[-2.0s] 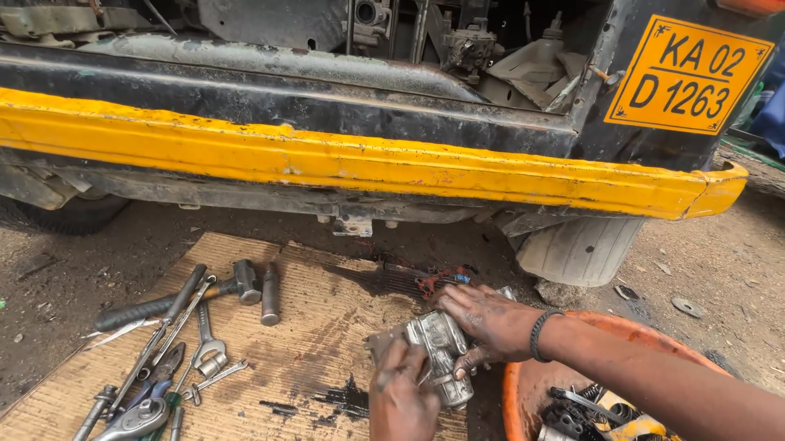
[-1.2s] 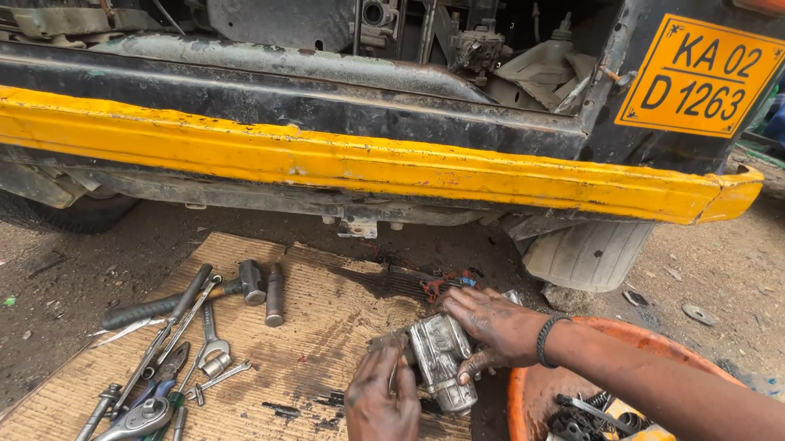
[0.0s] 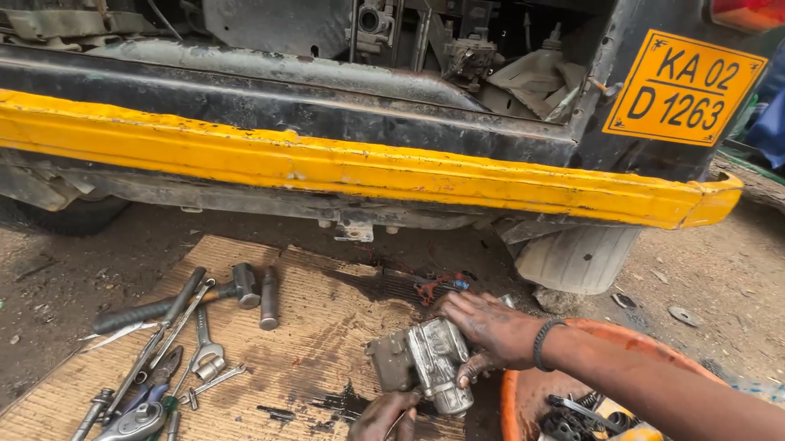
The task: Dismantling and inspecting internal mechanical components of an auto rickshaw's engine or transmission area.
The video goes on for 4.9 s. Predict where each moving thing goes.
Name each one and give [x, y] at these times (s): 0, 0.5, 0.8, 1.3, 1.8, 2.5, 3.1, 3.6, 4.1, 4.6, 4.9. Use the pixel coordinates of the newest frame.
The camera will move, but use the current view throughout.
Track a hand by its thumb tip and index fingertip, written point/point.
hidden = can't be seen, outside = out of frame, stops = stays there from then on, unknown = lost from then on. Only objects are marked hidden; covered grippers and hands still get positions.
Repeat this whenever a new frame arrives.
flat metal scraper strip: [396, 424] [389, 385] [384, 360] [387, 372] [364, 380] [379, 351] hidden hidden [381, 362] [361, 352] [373, 353]
left hand: [402, 400]/[408, 391] [422, 407]/[430, 415] [387, 351]/[389, 334] [386, 363]/[388, 346] [373, 364]/[375, 352] [374, 354]/[380, 336] [388, 380]/[399, 355] [389, 374]/[409, 358] [388, 357]/[388, 343] [374, 346]/[380, 345] [382, 348]/[387, 352]

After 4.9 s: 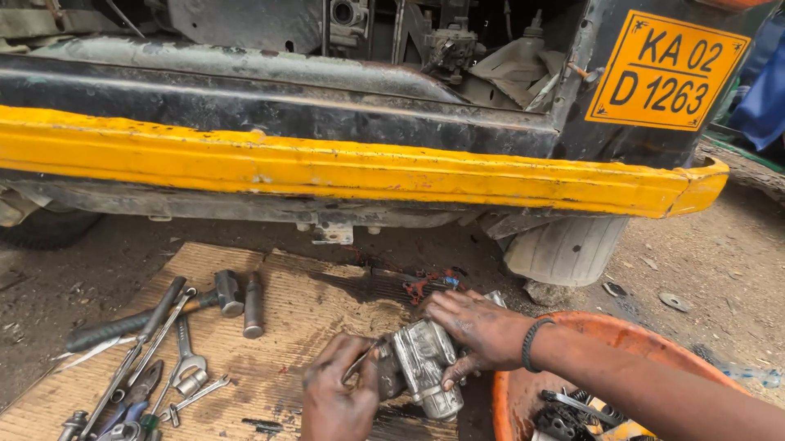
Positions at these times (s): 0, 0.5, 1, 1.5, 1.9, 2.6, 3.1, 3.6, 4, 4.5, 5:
silver metal engine casing: [428, 361] [431, 368] [424, 360] [427, 365] [428, 366] [425, 364] [421, 359] [402, 340] [396, 337] stops
flat metal scraper strip: [359, 363] [357, 366] [362, 353] [364, 372] [383, 393] [380, 394] [379, 394] [350, 372] [352, 359] [331, 350] [340, 350]
left hand: [368, 357]/[374, 361] [366, 359]/[370, 357] [370, 354]/[369, 348] [374, 368]/[372, 350] [382, 377]/[381, 360] [404, 381]/[392, 360] [375, 367]/[367, 349] [344, 359]/[342, 341] [346, 341]/[343, 327] [336, 336]/[337, 325] [343, 331]/[343, 318]
right hand: [449, 392]/[431, 316] [451, 398]/[430, 324] [447, 392]/[427, 318] [445, 393]/[427, 321] [447, 396]/[428, 324] [445, 393]/[428, 320] [440, 386]/[418, 308] [400, 365]/[388, 286] [386, 361]/[384, 281] [381, 354]/[382, 279] [382, 355]/[385, 278]

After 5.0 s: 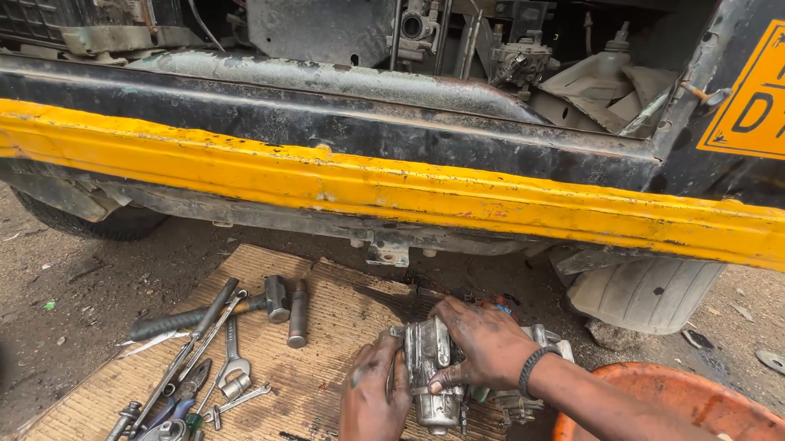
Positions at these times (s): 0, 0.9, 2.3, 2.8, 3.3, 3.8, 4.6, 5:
silver metal engine casing: [450, 367] [452, 369] [445, 382] [444, 383] [438, 385] [442, 387] [448, 391] [452, 395]
flat metal scraper strip: [391, 377] [399, 387] hidden hidden hidden [393, 377] [378, 378] [373, 388]
left hand: [395, 356]/[396, 342] [388, 375]/[396, 351] [369, 371]/[379, 347] [370, 397]/[394, 375] [366, 393]/[382, 370] [367, 393]/[382, 362] [371, 385]/[367, 379] [381, 406]/[387, 388]
right hand: [437, 390]/[443, 304] [438, 398]/[449, 307] [431, 420]/[423, 326] [438, 421]/[428, 326] [436, 424]/[426, 329] [438, 428]/[424, 331] [443, 434]/[432, 335] [448, 434]/[435, 337]

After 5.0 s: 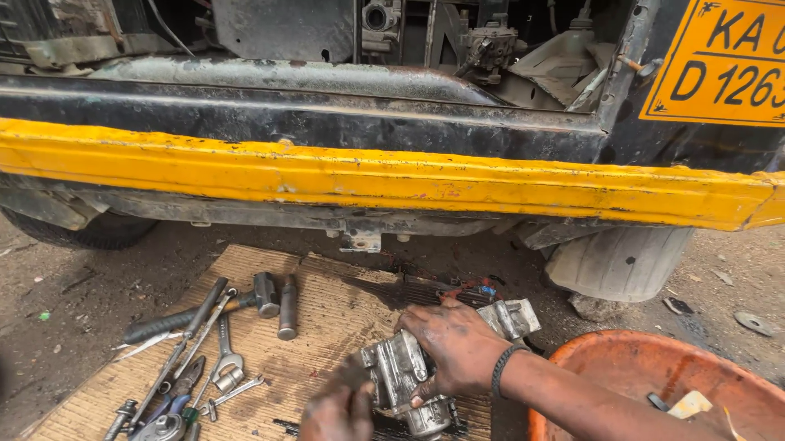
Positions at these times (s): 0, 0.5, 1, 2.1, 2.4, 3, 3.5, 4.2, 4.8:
silver metal engine casing: [423, 372] [443, 372] [446, 371] [450, 371] [452, 371] [456, 380] [453, 383] [448, 374] [450, 376]
flat metal scraper strip: [353, 372] [314, 348] [382, 383] [391, 368] [406, 383] [412, 392] [405, 393] [407, 395] [408, 405]
left hand: [361, 388]/[368, 371] [338, 361]/[337, 355] [385, 378]/[382, 369] [396, 375]/[398, 359] [394, 381]/[403, 363] [405, 392]/[404, 361] [400, 397]/[401, 381] [390, 399]/[399, 374] [407, 399]/[409, 389]
right hand: [420, 409]/[407, 319] [449, 405]/[453, 312] [452, 402]/[458, 310] [456, 403]/[459, 310] stops

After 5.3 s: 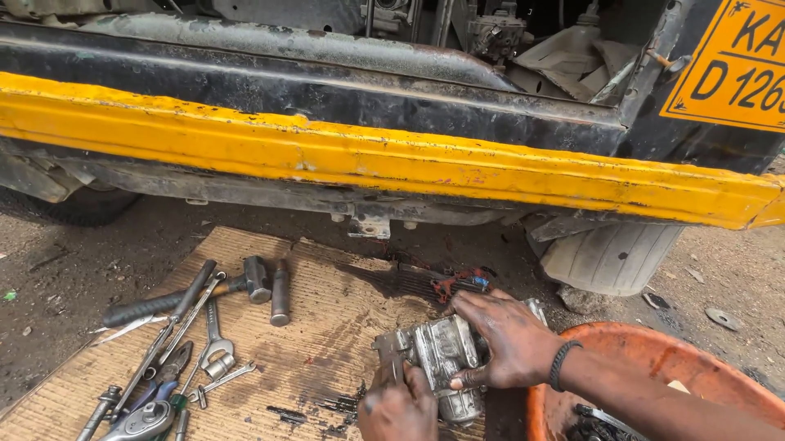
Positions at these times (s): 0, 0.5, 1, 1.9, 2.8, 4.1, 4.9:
flat metal scraper strip: [395, 369] [381, 354] [348, 378] [370, 351] [341, 328] [366, 334] [375, 348]
left hand: [398, 364]/[384, 342] [393, 353]/[403, 367] [382, 365]/[381, 359] [389, 349]/[401, 366] [353, 344]/[359, 341] [371, 336]/[380, 338] [392, 348]/[397, 351]
right hand: [457, 390]/[459, 296] [450, 384]/[457, 296] [449, 388]/[452, 298] [446, 377]/[454, 290] [451, 383]/[463, 296] [453, 377]/[465, 296] [462, 370]/[464, 295]

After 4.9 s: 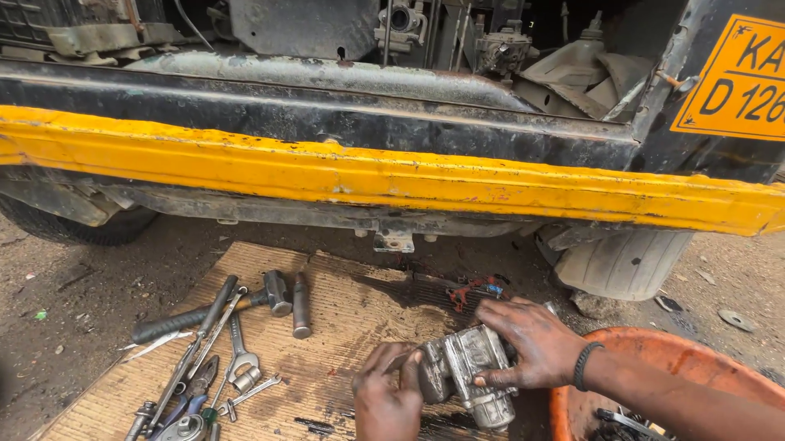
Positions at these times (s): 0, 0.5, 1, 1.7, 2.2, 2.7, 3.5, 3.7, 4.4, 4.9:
silver metal engine casing: [480, 369] [481, 370] [478, 368] [479, 368] [482, 376] [480, 370] [490, 371] [485, 386] [521, 387] [510, 362]
flat metal scraper strip: [400, 363] [409, 371] [397, 349] [412, 399] [408, 387] [359, 363] [333, 398] [327, 351] [426, 337] [466, 256]
left hand: [416, 362]/[422, 365] [411, 366]/[410, 356] [418, 368]/[412, 364] [424, 400]/[415, 388] [423, 392]/[430, 392] [381, 374]/[376, 377] [343, 386]/[342, 391] [349, 338]/[351, 336] [436, 324]/[433, 326] [471, 238]/[465, 250]
right hand: [485, 382]/[482, 309] [489, 385]/[484, 311] [484, 384]/[480, 312] [488, 383]/[485, 311] [490, 388]/[484, 316] [488, 389]/[485, 316] [527, 403]/[507, 335] [539, 412]/[513, 349] [538, 397]/[478, 310] [512, 383]/[507, 278]

